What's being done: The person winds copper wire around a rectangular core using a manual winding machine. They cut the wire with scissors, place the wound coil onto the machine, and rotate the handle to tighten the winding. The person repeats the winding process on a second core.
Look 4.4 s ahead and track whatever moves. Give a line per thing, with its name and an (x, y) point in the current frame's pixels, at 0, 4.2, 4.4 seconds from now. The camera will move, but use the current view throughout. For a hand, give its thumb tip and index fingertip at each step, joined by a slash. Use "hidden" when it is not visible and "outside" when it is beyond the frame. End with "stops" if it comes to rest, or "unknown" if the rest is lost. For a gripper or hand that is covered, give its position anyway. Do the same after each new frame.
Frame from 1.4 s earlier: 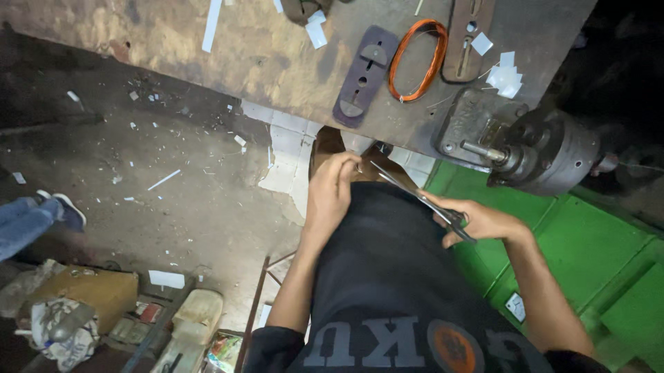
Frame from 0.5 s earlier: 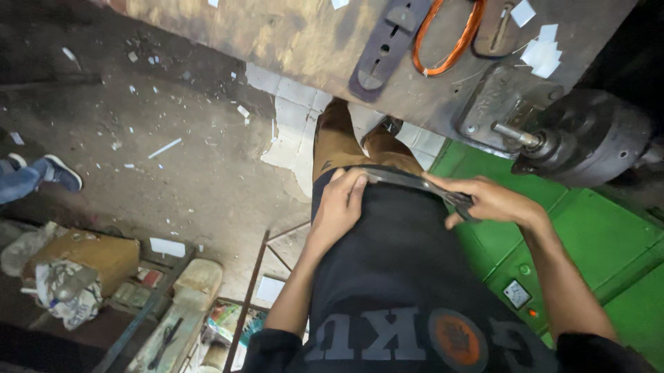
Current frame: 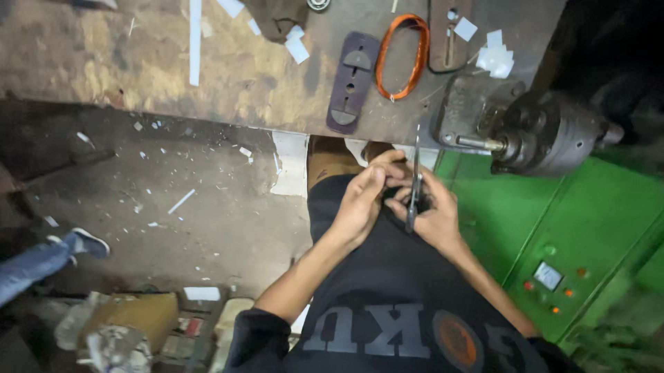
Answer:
left hand: (381, 170)/(402, 178) (357, 194)/(357, 180) (371, 168)/(371, 154)

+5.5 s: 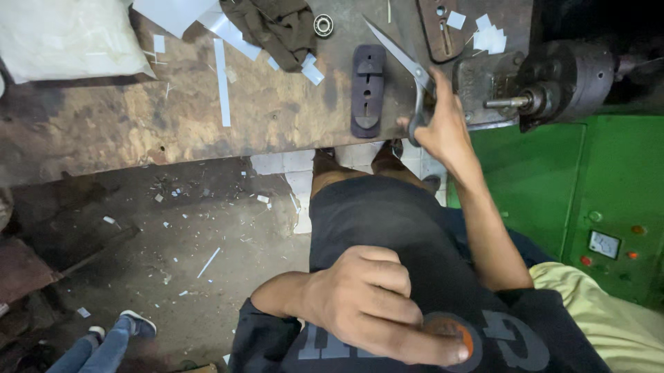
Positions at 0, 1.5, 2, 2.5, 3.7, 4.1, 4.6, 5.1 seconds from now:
scissors with black handles: (414, 73) (388, 4) stops
purple slotted former plate: (367, 91) (367, 91) (373, 78) (368, 68) hidden hidden (530, 54) (526, 54)
brown slotted former plate: (440, 23) outside outside (407, 74) (410, 105) (427, 103) (512, 54) (521, 49)
left hand: (428, 344)/(455, 354) (371, 89)/(347, 63) (374, 91)/(351, 65) (379, 81)/(348, 53) (392, 93)/(397, 75) (411, 87)/(420, 66) (476, 40)/(508, 26) (490, 36)/(525, 21)
right hand: (400, 124)/(437, 67) (420, 3)/outside outside (402, 71)/(417, 48) (415, 114)/(435, 84) (421, 128)/(437, 98) (467, 89)/(516, 79) (483, 82)/(542, 75)

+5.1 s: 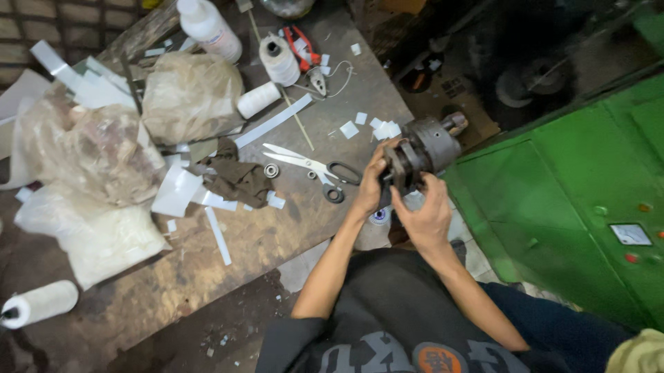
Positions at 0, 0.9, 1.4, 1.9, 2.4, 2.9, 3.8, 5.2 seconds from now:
purple slotted former plate: (409, 164) hidden hidden hidden (375, 146) (375, 146) (375, 146) (371, 150)
brown slotted former plate: (395, 168) hidden hidden hidden (357, 156) stops
winding machine crank handle: (456, 122) (456, 122) (456, 122) (456, 122) (456, 122) (456, 122) (456, 122) (412, 94)
small metal nut: (311, 175) hidden hidden hidden (349, 170) hidden hidden hidden
left hand: (382, 163)/(401, 145) (311, 182)/(299, 164) unknown
right hand: (393, 190)/(422, 173) (332, 180)/(354, 161) unknown

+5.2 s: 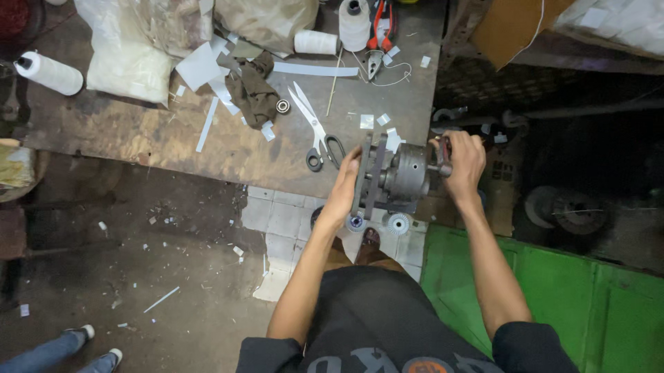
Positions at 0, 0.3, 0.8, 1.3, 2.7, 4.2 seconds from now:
purple slotted former plate: (376, 176) (379, 181) (376, 179) (383, 172) (388, 188) (383, 179)
winding machine crank handle: (444, 154) (451, 153) (464, 174) (445, 200) (453, 205) (454, 176)
left hand: (353, 162)/(361, 149) (358, 167)/(357, 150) (357, 165)/(358, 148) (360, 165)/(366, 147) (375, 167)/(379, 154) (365, 181)/(375, 160)
right hand: (434, 142)/(446, 137) (442, 131)/(456, 126) (471, 172)/(476, 169) (438, 230)/(445, 226) (449, 205)/(450, 206) (448, 180)/(450, 181)

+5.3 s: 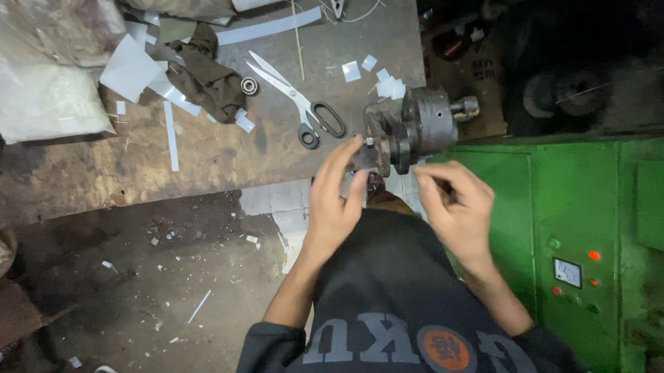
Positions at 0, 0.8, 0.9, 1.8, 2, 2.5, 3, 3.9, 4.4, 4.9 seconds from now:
small metal nut: (368, 142) (368, 142) (368, 142) hidden hidden hidden (348, 142) hidden hidden hidden
left hand: (356, 175)/(353, 151) (363, 138)/(360, 128) (366, 156)/(362, 146) (356, 121)/(358, 113) (351, 122)/(355, 112) (347, 134)/(335, 111) (344, 129)/(346, 128) (363, 140)/(362, 138) (353, 176)/(346, 161) unknown
right hand: (422, 179)/(421, 171) (392, 135)/(399, 129) (390, 131)/(398, 127) (347, 144)/(350, 130) (336, 137)/(334, 124) (325, 82)/(333, 71) (390, 183)/(396, 170) (394, 220)/(400, 208) (399, 260)/(390, 245) (389, 241)/(386, 233)

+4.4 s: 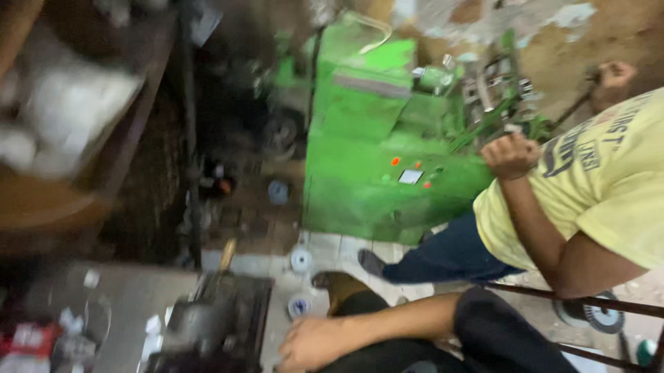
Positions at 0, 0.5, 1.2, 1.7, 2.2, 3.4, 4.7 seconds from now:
purple slotted former plate: (167, 344) (167, 344) (167, 344) (110, 363) outside (130, 360) outside
brown slotted former plate: (155, 369) (155, 369) (155, 369) outside outside outside outside
winding machine crank handle: (226, 259) (226, 259) (226, 259) (119, 292) (101, 309) (150, 307) (67, 317)
right hand: (294, 369)/(277, 370) (284, 354)/(277, 351) (148, 294)/(115, 278) (144, 281)/(134, 277) (129, 279)/(96, 284) (198, 302)/(186, 298) (66, 275)/(67, 270)

